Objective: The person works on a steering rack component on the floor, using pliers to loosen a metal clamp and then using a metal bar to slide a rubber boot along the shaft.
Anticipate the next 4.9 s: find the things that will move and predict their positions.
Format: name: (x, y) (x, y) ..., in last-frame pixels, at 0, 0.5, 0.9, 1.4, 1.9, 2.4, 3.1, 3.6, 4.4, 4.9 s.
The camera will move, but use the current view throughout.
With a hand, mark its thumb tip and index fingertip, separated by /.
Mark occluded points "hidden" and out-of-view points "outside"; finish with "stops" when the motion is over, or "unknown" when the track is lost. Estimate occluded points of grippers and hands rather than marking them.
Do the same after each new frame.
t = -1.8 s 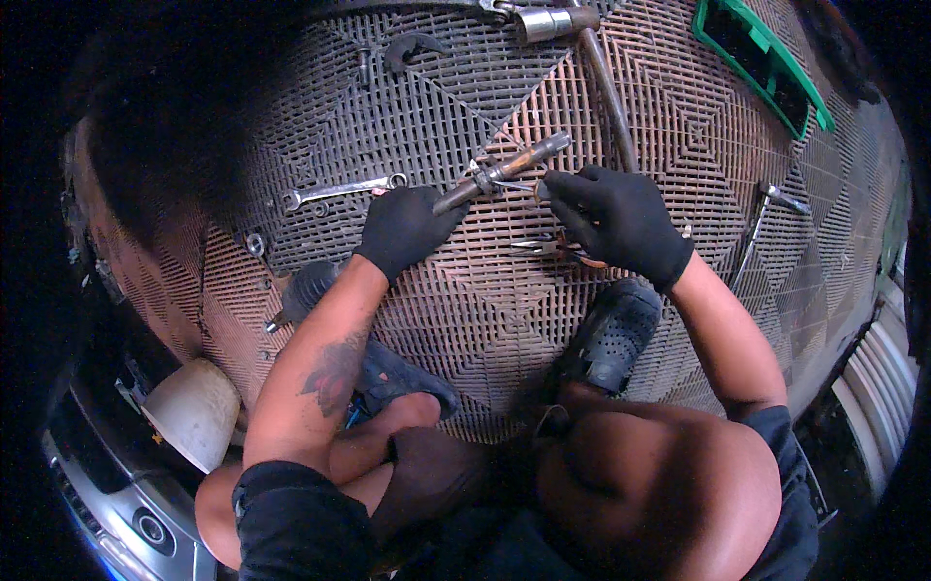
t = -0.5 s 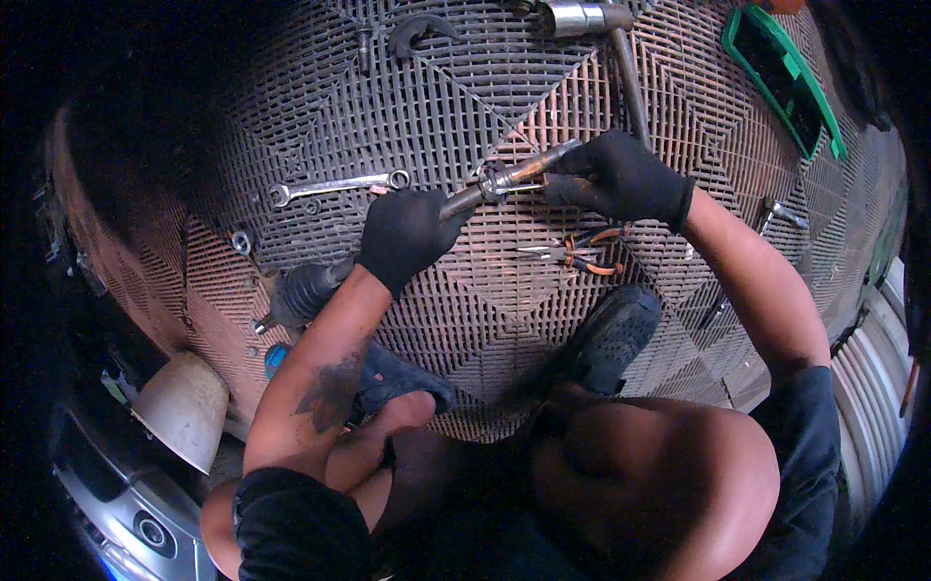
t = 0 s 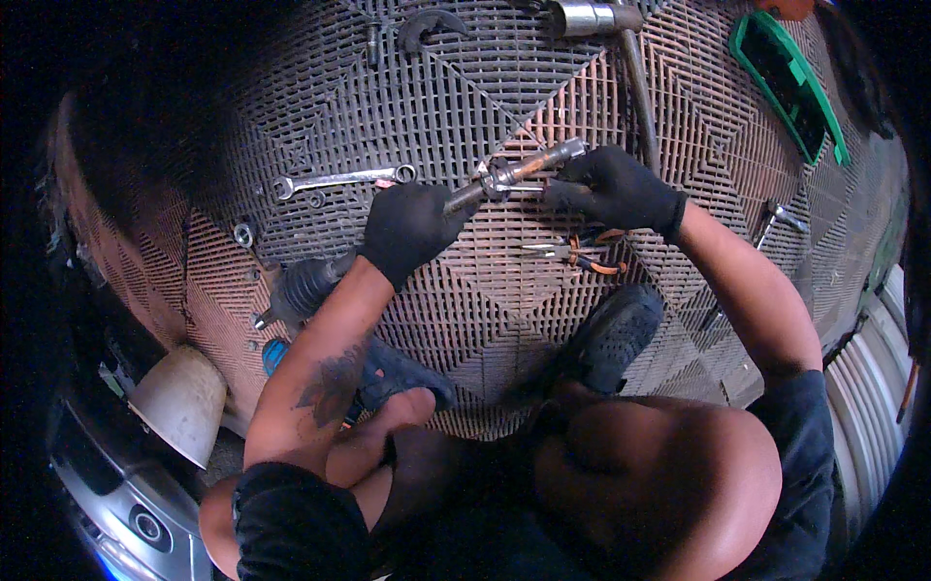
metal axle shaft with rubber boot: (449, 205) (447, 203) (443, 198) (444, 197) (436, 211) (413, 214) (415, 173) (409, 175) (459, 172) (435, 186)
yellow and black screwdriver: (548, 189) (544, 168) (533, 186) (519, 189) (593, 196) (575, 210) (662, 217) (684, 201) stops
orange-handled needle-nose pliers: (576, 251) (576, 251) (576, 251) (576, 251) (576, 251) (576, 251) (576, 251) (575, 246) (568, 215) (616, 234)
left hand: (471, 215)/(439, 213) (473, 209)/(440, 208) (470, 206)/(438, 205) (474, 204)/(440, 204) (393, 227)/(383, 173) (387, 259)/(364, 235) (414, 200)/(398, 197) (398, 210)/(379, 213) (423, 224)/(434, 206) (423, 230)/(405, 223)
right hand: (556, 200)/(555, 197) (561, 174)/(563, 160) (537, 195)/(548, 180) (520, 212)/(523, 187) (600, 222)/(608, 203) (573, 237)/(582, 225) (656, 241)/(669, 220) (595, 254)/(597, 225) (580, 225)/(602, 176) (581, 263)/(598, 210)

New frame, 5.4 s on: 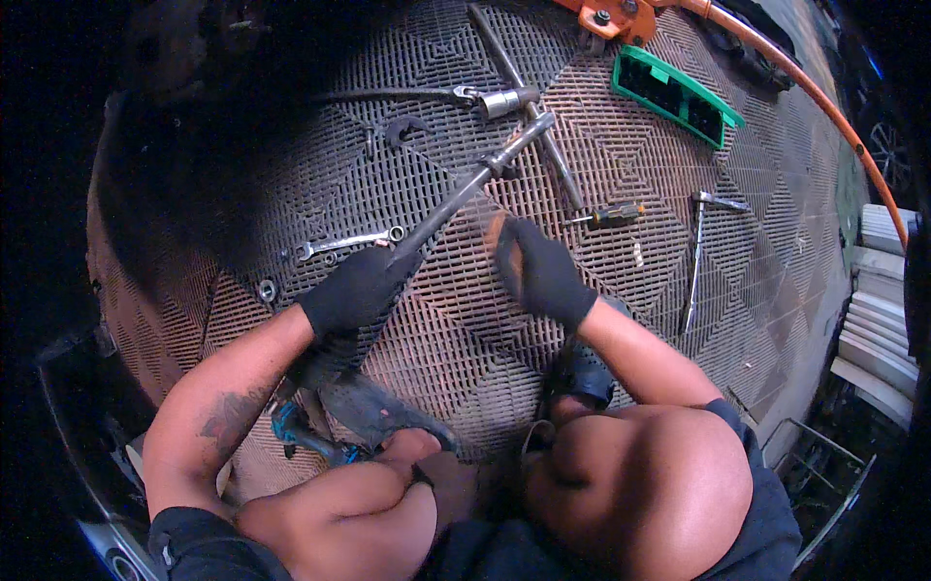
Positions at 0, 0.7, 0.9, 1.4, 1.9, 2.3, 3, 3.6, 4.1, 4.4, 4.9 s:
metal axle shaft with rubber boot: (417, 237) (412, 269) (419, 276) (418, 271) (402, 255) (401, 254) (396, 246) (393, 239) (390, 238) (395, 250) (395, 249)
yellow and black screwdriver: (611, 215) (611, 215) (611, 215) (611, 215) (611, 215) (611, 215) (611, 215) (611, 215) (587, 220) (601, 220) (504, 232)
orange-handled needle-nose pliers: (499, 229) (517, 272) (532, 252) (543, 263) (523, 244) (509, 249) (500, 244) (501, 242) (502, 275) stops
left hand: (405, 278)/(406, 265) (394, 291)/(380, 289) (400, 299)/(387, 292) (392, 295)/(383, 294) (377, 275)/(370, 274) (377, 274)/(373, 272) (371, 269)/(366, 269) (369, 263)/(358, 270) (367, 257)/(361, 258) (372, 269)/(367, 265) (373, 268)/(367, 269)
right hand: (503, 236)/(505, 219) (526, 284)/(529, 268) (538, 278)/(535, 274) (555, 295)/(543, 271) (531, 274)/(525, 266) (513, 274)/(508, 281) (512, 249)/(477, 268) (500, 263)/(491, 265) (597, 229)/(591, 208) (617, 229)/(613, 214) (511, 239)/(518, 233)

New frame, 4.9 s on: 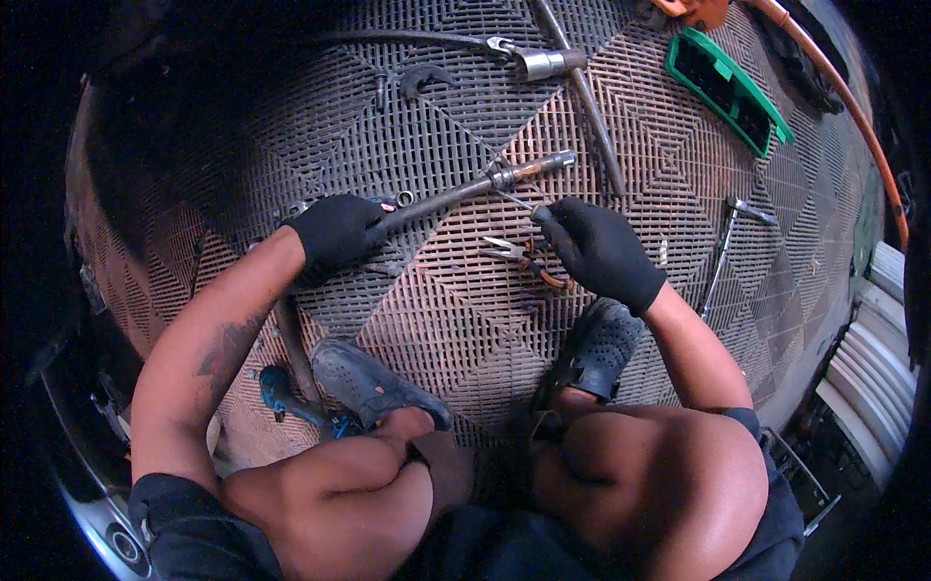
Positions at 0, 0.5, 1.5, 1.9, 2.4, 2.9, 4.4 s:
metal axle shaft with rubber boot: (410, 214) (408, 214) (389, 220) (397, 216) stops
yellow and black screwdriver: (540, 215) (541, 207) (565, 237) (543, 236) (528, 210) (521, 214) (529, 189)
left hand: (384, 235)/(376, 232) (386, 234)/(379, 231) (404, 239)/(395, 228) (393, 244)/(384, 229) (387, 244)/(374, 228) stops
right hand: (547, 224)/(554, 217) (545, 216)/(555, 214) (563, 264)/(564, 260) (556, 255)/(566, 248) (539, 230)/(539, 212) (528, 241)/(534, 219) (535, 194)/(543, 206)

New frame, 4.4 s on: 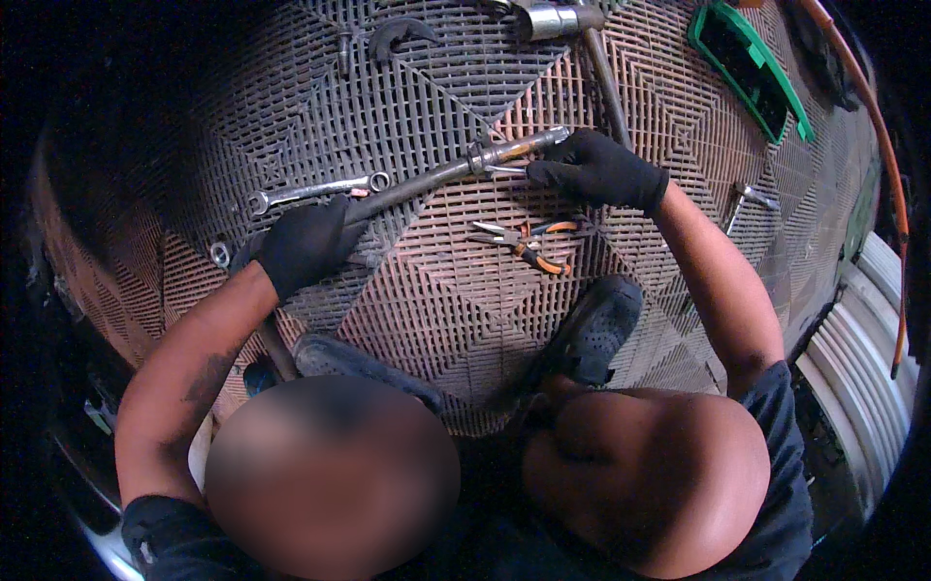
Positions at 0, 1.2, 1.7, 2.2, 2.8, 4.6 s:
metal axle shaft with rubber boot: (381, 202) (382, 200) (289, 258) (398, 195) (370, 208) (375, 196)
yellow and black screwdriver: (529, 171) (525, 162) (549, 151) (571, 140) (585, 150) (572, 133)
orange-handled needle-nose pliers: (524, 241) (524, 241) (524, 241) (539, 233) (628, 170) (619, 136)
left hand: (358, 231)/(341, 210) (352, 233)/(333, 216) (553, 161)/(535, 136) (552, 161)/(536, 138) (552, 148)/(546, 142) (542, 147)/(535, 142)
right hand: (535, 175)/(541, 184) (540, 111)/(559, 128) (584, 102)/(580, 94) (553, 241)/(556, 221) (623, 186)/(627, 169) (602, 177)/(614, 128)

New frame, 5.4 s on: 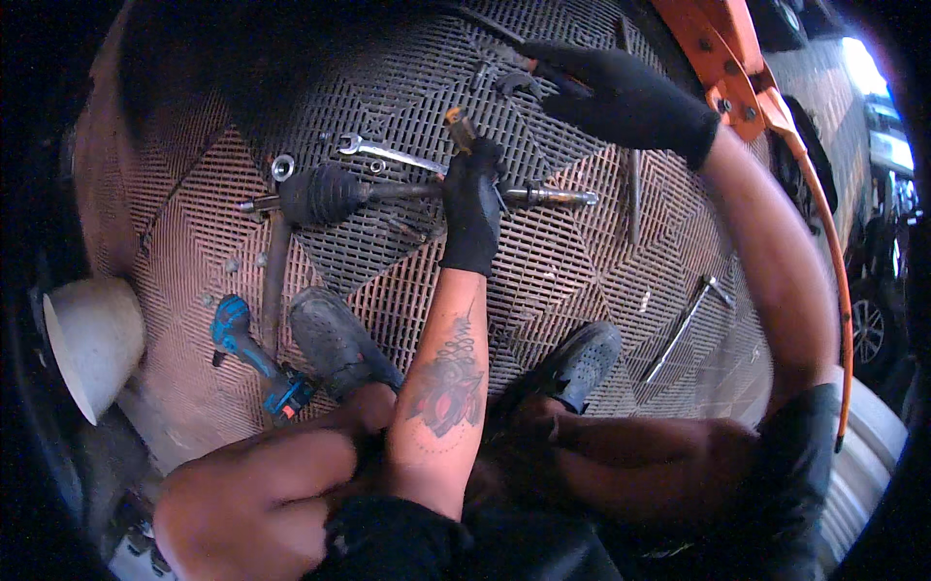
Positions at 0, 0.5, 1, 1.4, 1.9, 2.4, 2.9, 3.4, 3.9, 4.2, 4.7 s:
yellow and black screwdriver: (464, 138) (457, 162) (451, 186) (448, 180) (463, 179) (469, 184) (474, 189) (479, 193) (479, 198) (483, 200) (490, 202)
orange-handled needle-nose pliers: (529, 62) (449, 134) (427, 154) (374, 134) (419, 148) (421, 170) (367, 116) (461, 154) (460, 180) (455, 190) (409, 137)
left hand: (481, 145)/(488, 149) (524, 174)/(520, 162) (486, 176)/(479, 176) (482, 173)/(473, 186) (492, 173)/(482, 170) (486, 182)/(481, 171) (501, 196)/(487, 175) (511, 181)/(496, 180) (510, 195)/(504, 206) (525, 197)/(514, 195) (535, 195)/(520, 177)
right hand: (550, 106)/(527, 51) (480, 160)/(447, 127) (459, 185)/(424, 148) (431, 157)/(380, 123) (462, 185)/(413, 139) (456, 192)/(414, 156) (416, 178)/(390, 138) (479, 179)/(462, 151) (483, 184)/(466, 172) (488, 201)/(469, 185) (457, 179)/(449, 156)

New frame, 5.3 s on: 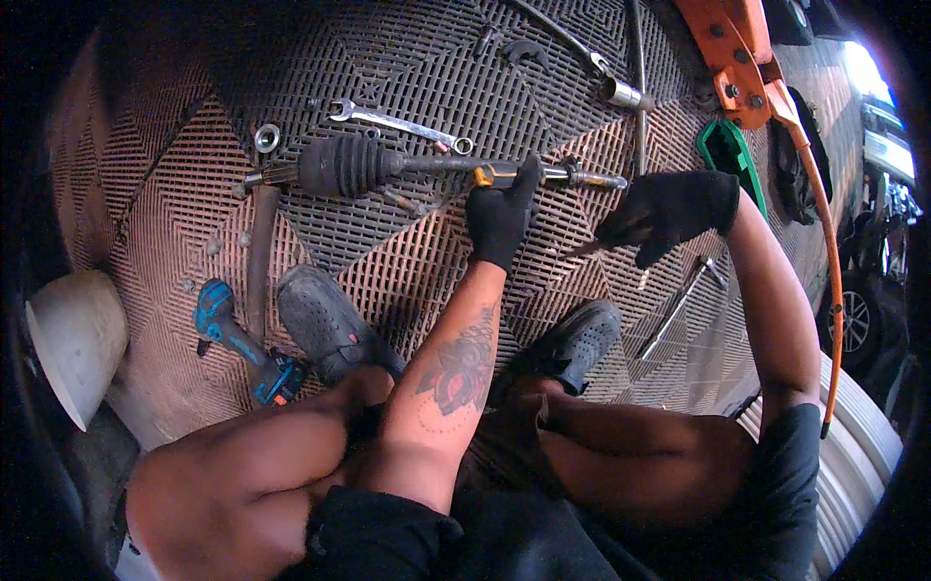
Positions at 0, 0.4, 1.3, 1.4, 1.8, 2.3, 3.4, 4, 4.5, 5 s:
metal axle shaft with rubber boot: (429, 164) (429, 164) (485, 143) (468, 143) (458, 152) (464, 151) (458, 179) (456, 182) (450, 196) (453, 188)
yellow and black screwdriver: (502, 176) (489, 168) (619, 159) (617, 160) (648, 210) (634, 210) (631, 269) (624, 276) (618, 282) (618, 282)
orange-handled needle-nose pliers: (599, 244) (599, 254) (599, 254) (599, 254) (599, 254) (599, 254) (599, 254) (595, 276) (618, 255) (615, 231)
left hand: (539, 166)/(529, 180) (532, 172)/(529, 173) (446, 114)/(460, 115) (452, 110)/(464, 110) (466, 134)/(471, 178) (563, 185)/(529, 156) (553, 214)/(515, 192) (541, 218)/(510, 203) (524, 222)/(516, 207) (538, 223)/(513, 204)
right hand: (640, 273)/(601, 237) (536, 175)/(537, 157) (641, 185)/(637, 170) (634, 178)/(642, 167) (658, 211)/(667, 205) (647, 232)/(652, 210) (640, 278)/(638, 255) (616, 283)/(613, 259) (634, 279)/(631, 252) (632, 259)/(632, 236)

